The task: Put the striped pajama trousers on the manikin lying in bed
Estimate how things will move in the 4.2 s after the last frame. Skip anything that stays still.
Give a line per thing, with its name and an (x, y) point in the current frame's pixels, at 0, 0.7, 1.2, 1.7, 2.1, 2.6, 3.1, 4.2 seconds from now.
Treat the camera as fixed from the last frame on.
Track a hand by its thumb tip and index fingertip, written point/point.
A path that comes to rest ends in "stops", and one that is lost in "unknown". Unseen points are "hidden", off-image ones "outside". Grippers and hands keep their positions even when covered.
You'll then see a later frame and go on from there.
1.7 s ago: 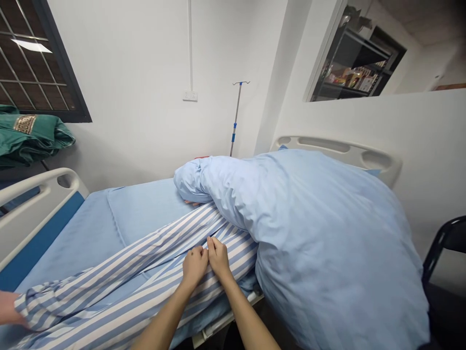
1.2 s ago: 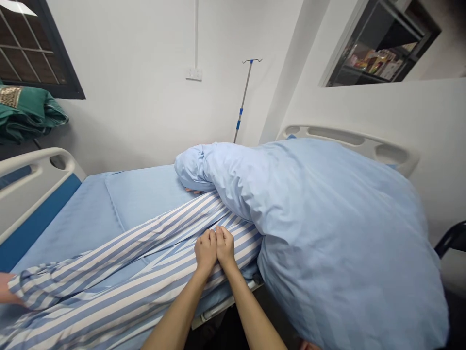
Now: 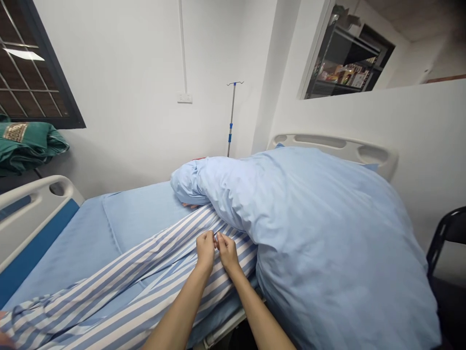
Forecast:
left hand: (212, 236)/(215, 247) (213, 242)/(217, 248) (215, 244)/(218, 253) (222, 240)/(225, 249) (219, 242)/(224, 248) (222, 250)/(225, 256) (54, 315)/(34, 348) (48, 349)/(61, 341)
right hand: (218, 235)/(219, 248) (215, 235)/(216, 245) (221, 236)/(222, 247) (227, 234)/(228, 245) (221, 232)/(226, 244) (227, 233)/(233, 244) (227, 235)/(232, 245) (33, 346)/outside

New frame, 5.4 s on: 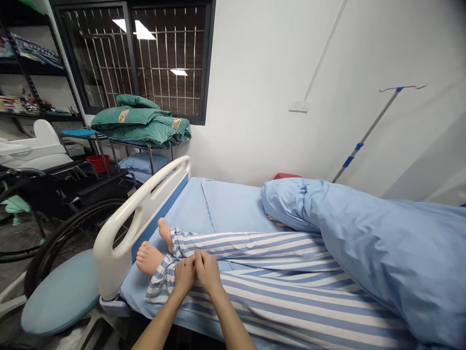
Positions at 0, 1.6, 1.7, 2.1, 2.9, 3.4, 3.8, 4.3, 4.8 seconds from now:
left hand: (195, 260)/(197, 261) (203, 255)/(205, 267) (202, 255)/(204, 267) (204, 247)/(202, 260) (209, 257)/(212, 266) (211, 260)/(212, 270) (222, 245)/(220, 258) (222, 257)/(221, 269) (222, 260)/(222, 270)
right hand: (198, 252)/(196, 265) (205, 250)/(206, 265) (205, 254)/(204, 268) (211, 254)/(209, 268) (214, 253)/(213, 267) (220, 257)/(216, 266) (225, 254)/(222, 267) (227, 260)/(225, 270) (228, 253)/(228, 267)

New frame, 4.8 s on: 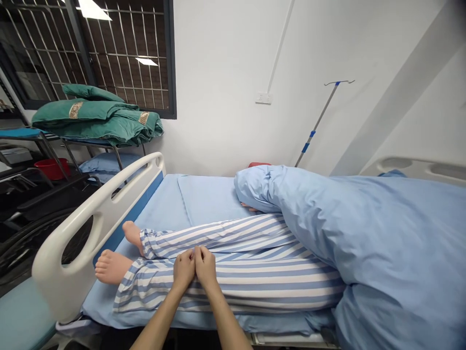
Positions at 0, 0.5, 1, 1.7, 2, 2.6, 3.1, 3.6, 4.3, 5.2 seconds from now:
left hand: (195, 253)/(194, 263) (201, 244)/(197, 254) (203, 248)/(204, 258) (206, 250)/(207, 260) (208, 251)/(208, 261) (216, 251)/(215, 263) (217, 252)/(216, 264) (220, 248)/(218, 259) (224, 248)/(226, 259) (234, 247)/(235, 259)
right hand: (197, 246)/(197, 259) (204, 246)/(201, 258) (207, 246)/(205, 258) (211, 250)/(208, 262) (215, 248)/(214, 261) (220, 248)/(218, 259) (222, 243)/(224, 256) (224, 249)/(222, 260) (229, 245)/(229, 257) (242, 246)/(241, 259)

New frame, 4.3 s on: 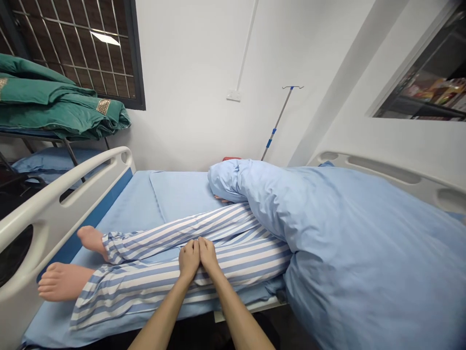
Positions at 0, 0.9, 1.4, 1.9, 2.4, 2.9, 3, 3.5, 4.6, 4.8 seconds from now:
left hand: (197, 241)/(199, 250) (206, 238)/(207, 249) (210, 241)/(211, 250) (212, 243)/(211, 254) (218, 238)/(219, 249) (218, 247)/(220, 249) (218, 246)/(220, 248) (220, 247)/(222, 254) (234, 244)/(237, 252) (235, 245)/(237, 253)
right hand: (201, 237)/(201, 249) (213, 236)/(213, 248) (214, 238)/(213, 248) (220, 234)/(222, 247) (224, 237)/(224, 249) (224, 238)/(226, 250) (223, 239)/(225, 250) (228, 238)/(231, 248) (239, 233)/(242, 245) (242, 231)/(245, 243)

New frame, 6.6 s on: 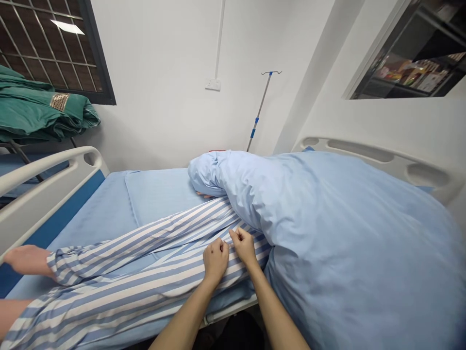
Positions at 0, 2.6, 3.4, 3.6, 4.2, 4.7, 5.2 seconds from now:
left hand: (222, 244)/(224, 253) (82, 282)/(82, 294) unknown
right hand: (229, 231)/(238, 242) (238, 232)/(241, 238) (61, 285)/(67, 301) (73, 282)/(75, 299) (93, 267)/(89, 283) (98, 264)/(96, 280) (119, 263)/(117, 280)

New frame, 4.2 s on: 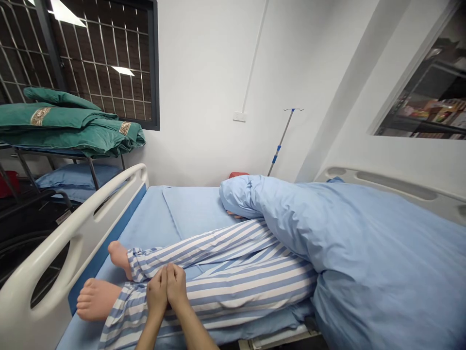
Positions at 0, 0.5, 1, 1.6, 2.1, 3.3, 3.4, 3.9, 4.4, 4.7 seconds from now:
left hand: (167, 264)/(171, 269) (173, 270)/(175, 278) (178, 270)/(176, 281) (191, 263)/(193, 271) (195, 267)/(195, 278) (212, 263)/(213, 271) (212, 262)/(213, 270) (216, 265)/(216, 275) (230, 255)/(230, 268) (224, 263)/(223, 265)
right hand: (170, 262)/(167, 275) (178, 259)/(177, 273) (190, 262)/(188, 277) (195, 260)/(194, 272) (203, 260)/(203, 273) (220, 257)/(221, 270) (219, 257)/(221, 269) (225, 260)/(223, 269) (233, 254)/(232, 266) (232, 256)/(231, 267)

